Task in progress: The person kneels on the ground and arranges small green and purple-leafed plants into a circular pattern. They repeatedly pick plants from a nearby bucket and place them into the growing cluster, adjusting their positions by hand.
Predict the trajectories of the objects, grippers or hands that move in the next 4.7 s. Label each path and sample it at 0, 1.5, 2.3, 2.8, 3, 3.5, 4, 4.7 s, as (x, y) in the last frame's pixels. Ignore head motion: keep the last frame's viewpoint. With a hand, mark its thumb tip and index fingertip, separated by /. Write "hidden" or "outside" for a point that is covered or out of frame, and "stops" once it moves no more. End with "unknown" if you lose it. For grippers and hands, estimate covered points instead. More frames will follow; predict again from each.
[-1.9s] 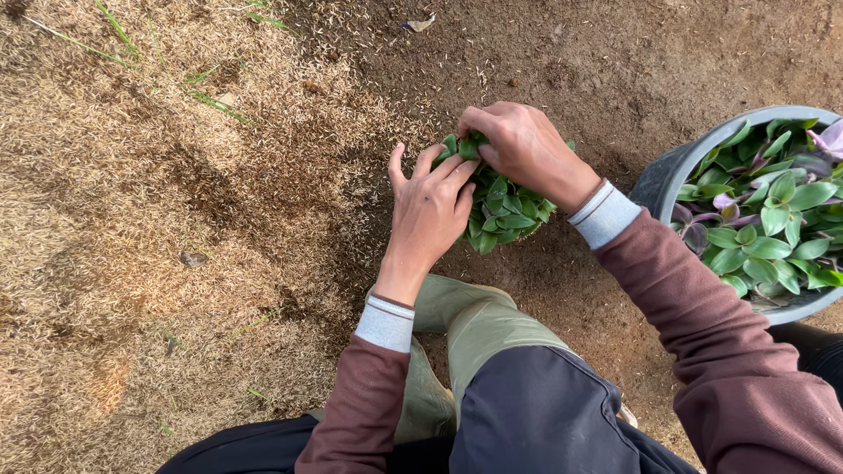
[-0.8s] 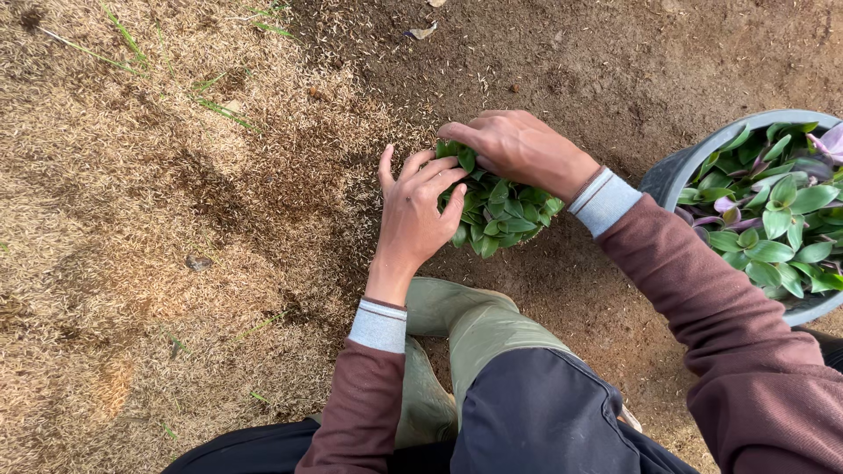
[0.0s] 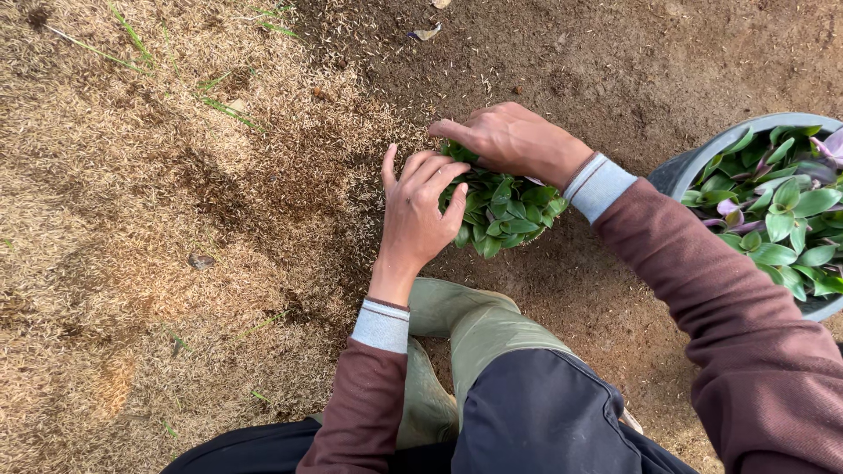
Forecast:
green and purple plant cutting: hidden (709, 217) (711, 216) (594, 193) (548, 148) (506, 126) (483, 110) (487, 137)
left hand: (464, 187)/(464, 170) (456, 179)/(460, 161) (437, 167)/(443, 148) (541, 184)/(548, 156) (524, 165)/(526, 140) (480, 135)/(477, 118) (451, 129)/(448, 113) (457, 140)/(455, 128)
right hand: (466, 145)/(433, 122) (689, 247)/(681, 231) (729, 239)/(731, 224) (634, 188)/(637, 181) (545, 141)/(550, 134) (502, 129)/(493, 106) (492, 146)/(486, 58) (473, 149)/(453, 114)

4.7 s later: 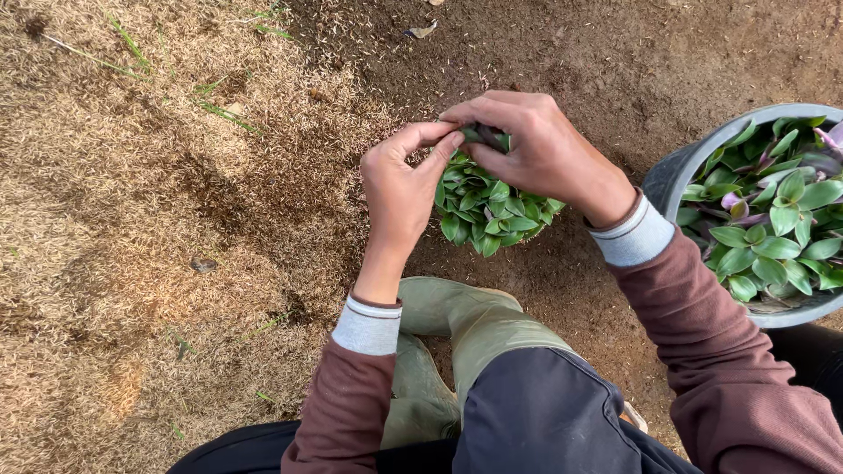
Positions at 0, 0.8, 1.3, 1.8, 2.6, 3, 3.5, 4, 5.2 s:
green and purple plant cutting: (485, 136) (499, 131) (499, 120) (502, 116) (497, 135) (487, 147) (478, 151) hidden hidden
left hand: (455, 139)/(452, 127) (466, 140)/(463, 130) (467, 132)/(468, 121) (470, 130)/(467, 123) (482, 188)/(480, 167) (485, 186)/(483, 167) (474, 183)/(473, 171) (463, 174)/(457, 151) (469, 173)/(461, 149)
right hand: (471, 148)/(450, 113) (454, 161)/(440, 112) (477, 141)/(469, 115) (484, 131)/(483, 112) (490, 139)/(485, 123) (488, 156)/(487, 135) (493, 152)/(485, 139) (482, 140)/(492, 138) (479, 147)/(475, 134)

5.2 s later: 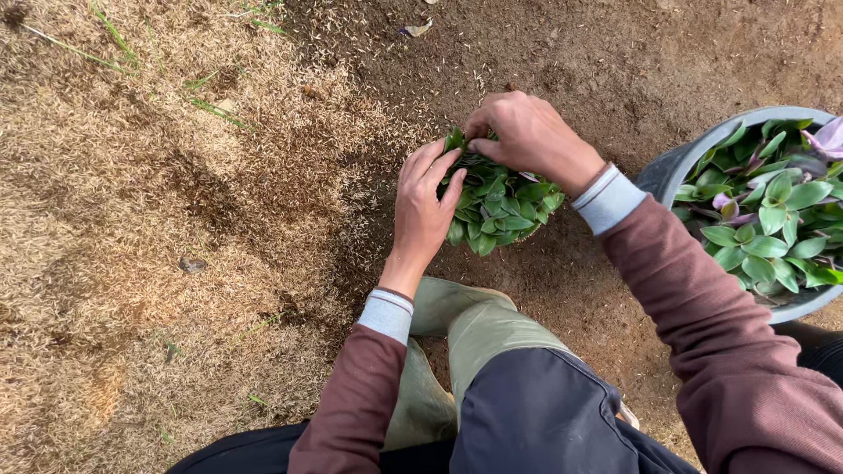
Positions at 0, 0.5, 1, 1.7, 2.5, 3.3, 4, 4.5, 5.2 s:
green and purple plant cutting: hidden hidden hidden (736, 234) (543, 161) (535, 161) (531, 149) (623, 118) (557, 155)
left hand: (463, 172)/(455, 149) (491, 201)/(493, 159) (501, 220)/(515, 182) (491, 207)/(500, 172) (517, 186)/(513, 164) (491, 162)/(494, 143) (493, 166)/(493, 152) unknown
right hand: (473, 146)/(469, 134) (626, 154)/(627, 132) (688, 238)/(695, 216) (760, 235)/(769, 237) (565, 151)/(567, 145) (497, 172)/(496, 110) (509, 166)/(509, 146) (589, 127)/(596, 115) (535, 158)/(547, 141)

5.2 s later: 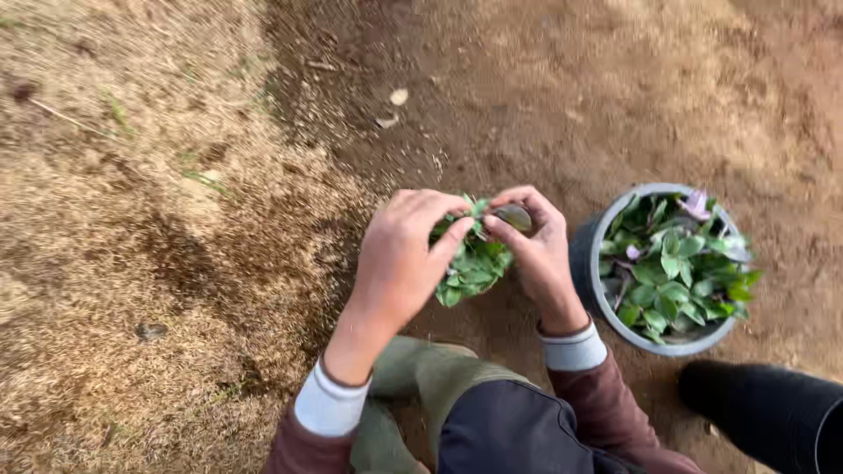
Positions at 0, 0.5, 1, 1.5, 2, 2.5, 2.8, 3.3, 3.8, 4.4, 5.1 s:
green and purple plant cutting: (507, 219) (496, 222) (506, 213) (483, 222) (477, 225) (468, 223) (455, 226) (450, 225) (444, 231) hidden hidden
left hand: (474, 233)/(468, 219) (462, 231)/(458, 223) (451, 239)/(462, 225) (430, 251)/(439, 241) (427, 248)/(446, 221) (427, 244)/(442, 219) (424, 245)/(439, 222) (419, 245)/(437, 208) (419, 246)/(438, 208) (429, 253)/(439, 231) (437, 253)/(440, 221)
right hand: (488, 224)/(496, 210) (474, 233)/(476, 217) (487, 219)/(489, 208) (476, 234)/(476, 217) (473, 233)/(472, 216) (465, 230)/(463, 212) (455, 235)/(454, 215) (453, 234)/(451, 214) (448, 242)/(450, 218) (449, 234)/(445, 217) (484, 251)/(480, 234)

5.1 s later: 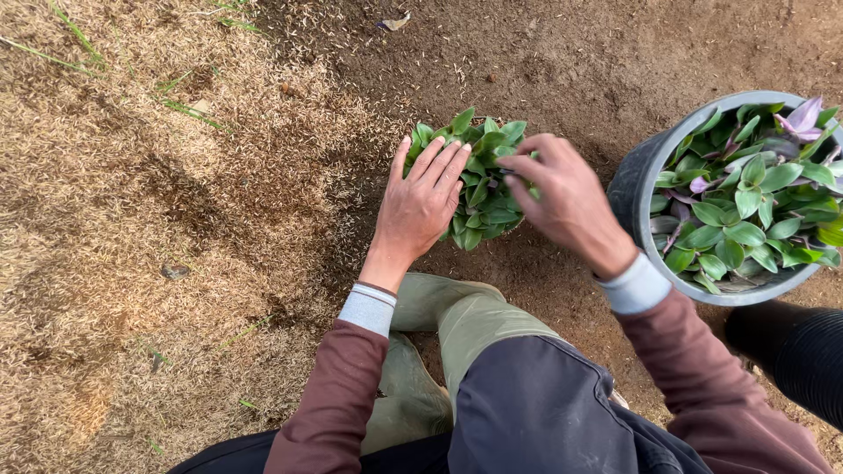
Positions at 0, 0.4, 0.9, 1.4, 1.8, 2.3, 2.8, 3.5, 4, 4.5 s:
green and purple plant cutting: hidden hidden (717, 212) (698, 206) (508, 108) (492, 105) (527, 121) (530, 117) (523, 109) (480, 123)
left hand: (461, 182)/(465, 146) (484, 191)/(488, 147) (486, 208)/(491, 161) (527, 206)/(517, 183) (502, 145)/(485, 124) (466, 124)/(457, 106) (487, 127)/(478, 112) (492, 131)/(487, 116) (476, 142)/(469, 122) (465, 168)/(458, 147)
right hand: (514, 181)/(509, 161) (700, 215)/(710, 198) (726, 216)/(736, 210) (734, 177)/(752, 173) (541, 110)/(557, 104) (521, 120)/(550, 90) (496, 141)/(486, 101) (505, 125)/(505, 107) (504, 111)/(508, 96) (485, 122)/(480, 106)

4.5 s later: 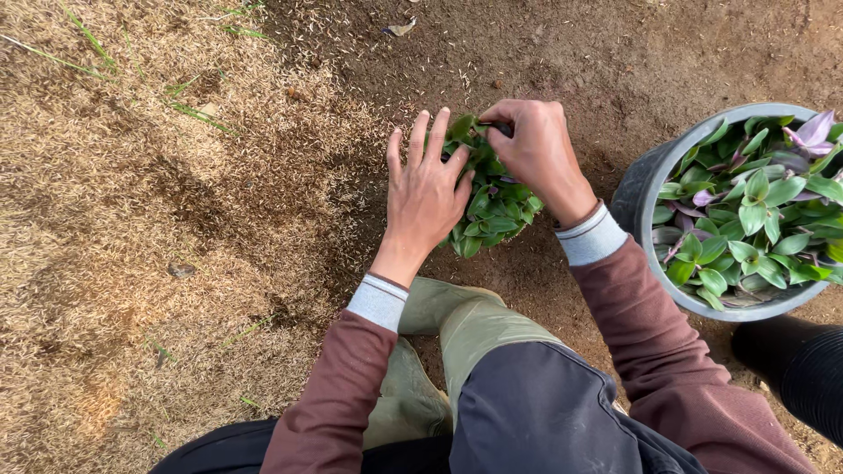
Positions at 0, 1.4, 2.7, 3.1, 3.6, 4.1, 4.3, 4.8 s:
bright green cutting with purple stem: hidden hidden (738, 192) (636, 202) (524, 156) (531, 165) (532, 159) (532, 132)
left hand: (469, 172)/(462, 151) (472, 175)/(463, 140) (410, 139)/(404, 102) (521, 187)/(535, 152) (492, 166)/(500, 140) (497, 172)/(497, 154) (498, 166)/(496, 151) (485, 156)/(477, 142)
right hand: (490, 127)/(486, 111) (492, 145)/(490, 117) (762, 189)/(766, 185) (672, 166)/(667, 167) (549, 127)/(546, 123) (543, 124)/(526, 126) (499, 168)/(501, 138) (514, 136)/(517, 124)

